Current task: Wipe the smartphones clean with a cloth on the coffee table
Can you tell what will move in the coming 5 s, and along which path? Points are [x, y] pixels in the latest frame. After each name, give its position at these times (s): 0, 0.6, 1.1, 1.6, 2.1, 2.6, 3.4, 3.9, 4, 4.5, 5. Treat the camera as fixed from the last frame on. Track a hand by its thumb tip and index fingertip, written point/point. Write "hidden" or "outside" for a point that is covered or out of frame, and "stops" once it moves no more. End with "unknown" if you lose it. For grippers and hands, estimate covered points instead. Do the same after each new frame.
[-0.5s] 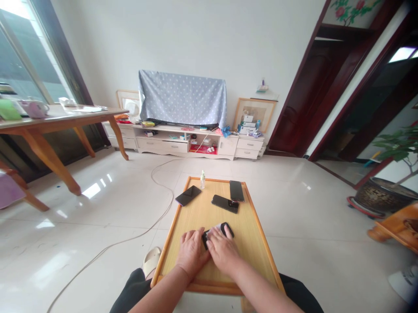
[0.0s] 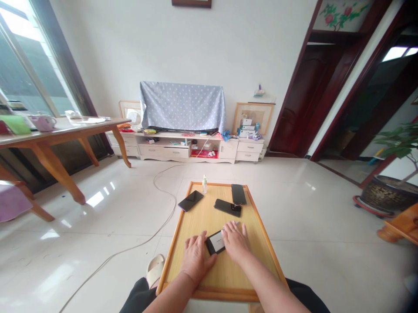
black smartphone with white label: [219, 241] [222, 242] [222, 241] [223, 241] [224, 240] [223, 240] [223, 241] [224, 240] [224, 241] [227, 243] [229, 243]
small white cleaning cloth: [223, 238] [225, 244] [234, 239] [235, 237] [236, 236] hidden hidden [240, 240] [241, 242] [242, 246] hidden
left hand: [212, 256]/[207, 234] [213, 256]/[210, 238] [214, 257]/[211, 238] [215, 256]/[211, 237] [215, 255]/[211, 236] [215, 254]/[212, 236] [216, 256]/[212, 237] [217, 255]/[213, 237] [217, 256]/[213, 238] [221, 259]/[215, 240] [225, 259]/[221, 252]
right hand: [222, 233]/[221, 227] [220, 257]/[215, 244] [229, 251]/[225, 241] [225, 236]/[224, 230] [229, 248]/[224, 240] [220, 237]/[215, 232] [227, 231]/[227, 225] [232, 253]/[228, 243] [236, 253]/[232, 244] [247, 247]/[241, 246] [238, 244]/[233, 244]

